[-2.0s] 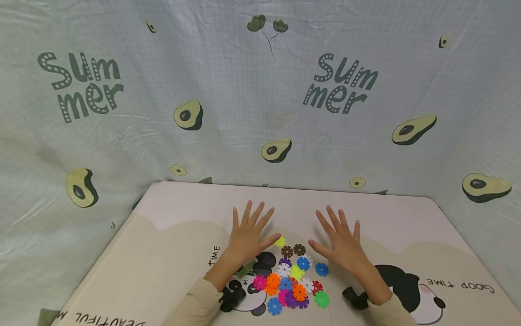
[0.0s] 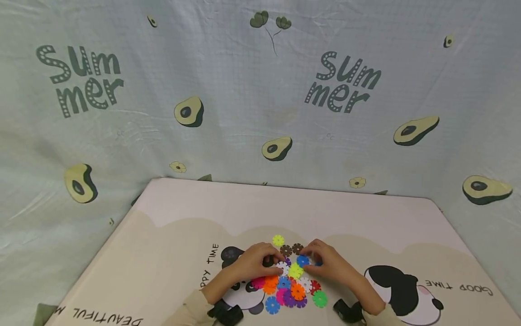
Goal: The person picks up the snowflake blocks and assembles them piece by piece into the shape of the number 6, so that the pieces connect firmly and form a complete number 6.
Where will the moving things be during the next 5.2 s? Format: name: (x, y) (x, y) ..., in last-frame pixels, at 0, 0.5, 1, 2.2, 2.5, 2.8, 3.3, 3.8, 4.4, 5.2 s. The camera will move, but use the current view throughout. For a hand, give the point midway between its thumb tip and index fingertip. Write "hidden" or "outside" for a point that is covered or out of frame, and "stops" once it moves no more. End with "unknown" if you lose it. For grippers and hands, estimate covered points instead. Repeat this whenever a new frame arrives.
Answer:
left hand: (280, 267) (278, 265) (281, 262) (282, 264) (284, 264) (285, 259) (291, 264) stops

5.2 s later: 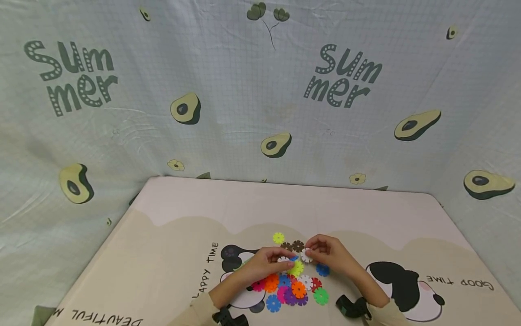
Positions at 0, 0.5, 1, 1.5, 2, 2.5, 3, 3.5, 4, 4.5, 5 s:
white snowflake block: (283, 261) (283, 262) (283, 263) (283, 265) (283, 268) (286, 271) (281, 278) stops
blue snowflake block: (294, 259) (294, 259) (294, 260) (293, 262) (292, 264) (295, 262) (289, 269) (286, 266) stops
white snowflake block: (306, 255) (303, 255) (302, 257) (299, 258) (298, 259) (299, 258) (294, 262) (292, 258) stops
right hand: (303, 250) (300, 250) (299, 251) (296, 253) (295, 255) (296, 252) (291, 256) (295, 251) (294, 245) (296, 251) (297, 251)

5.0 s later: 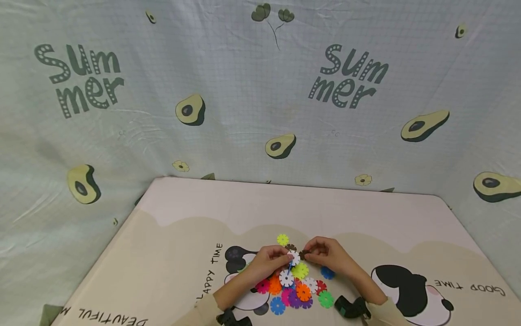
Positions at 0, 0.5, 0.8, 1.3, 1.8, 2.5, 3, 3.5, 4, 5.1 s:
yellow snowflake block: (300, 271) (300, 271) (300, 271) (300, 271) (300, 271) (300, 271) (300, 271) (300, 271) (300, 269) (309, 250)
right hand: (302, 253) (302, 253) (301, 252) (301, 254) (302, 254) (300, 258) (297, 257) (295, 268) (295, 269) (305, 244)

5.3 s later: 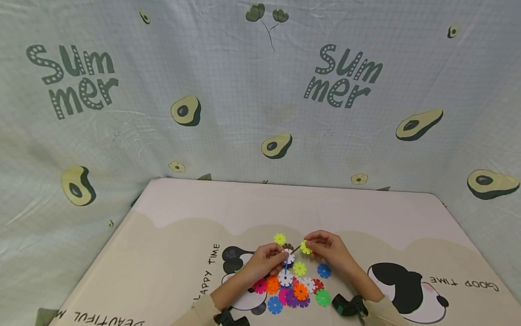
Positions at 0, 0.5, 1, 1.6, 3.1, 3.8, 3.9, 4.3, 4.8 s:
white snowflake block: (286, 277) (285, 279) (283, 279) (288, 281) (297, 295) (297, 296) stops
blue snowflake block: (287, 266) (287, 269) (285, 269) (288, 270) (290, 286) stops
white snowflake block: (289, 256) (289, 259) (288, 259) (289, 260) (285, 274) stops
brown snowflake block: (296, 248) (297, 253) (296, 254) (294, 252) (288, 263) stops
yellow snowflake block: (306, 247) (305, 248) (303, 250) (300, 245) (289, 253) (291, 254) stops
yellow snowflake block: (300, 269) (300, 269) (300, 269) (300, 269) (299, 268) (300, 253) stops
right hand: (302, 241) (300, 242) (299, 245) (299, 240) (295, 266) (298, 250) stops

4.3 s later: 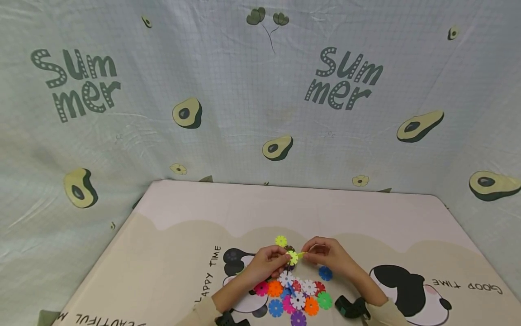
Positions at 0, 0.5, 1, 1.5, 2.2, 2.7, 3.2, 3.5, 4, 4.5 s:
yellow snowflake block: (300, 255) (301, 255) (302, 259) (301, 258) (300, 260) (299, 251) (290, 250) stops
blue snowflake block: (326, 273) (326, 273) (326, 273) (326, 273) (326, 273) (326, 273) (326, 273) (325, 271) (323, 269) (312, 261)
right hand: (300, 253) (299, 254) (300, 257) (299, 258) (298, 259) (303, 254) (313, 265) (319, 273) (316, 268) (308, 255)

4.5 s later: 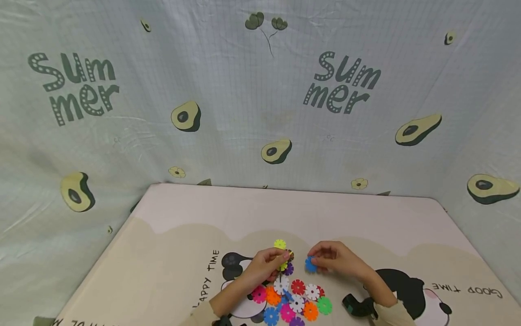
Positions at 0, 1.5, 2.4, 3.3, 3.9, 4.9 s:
white snowflake block: (296, 303) (292, 312) (294, 309) (303, 304) (304, 304) (314, 305)
blue snowflake block: (288, 295) (286, 303) (288, 300) (294, 297) (295, 297) (304, 301)
white snowflake block: (281, 285) (280, 290) (282, 288) (285, 290) (285, 291) (293, 297)
blue snowflake block: (311, 264) (299, 258) (299, 255) (287, 250) (286, 250) (289, 255)
red snowflake block: (298, 287) (298, 287) (298, 287) (297, 287) (298, 285) (301, 256)
right hand: (307, 259) (297, 253) (297, 250) (293, 278) (292, 283) (297, 258)

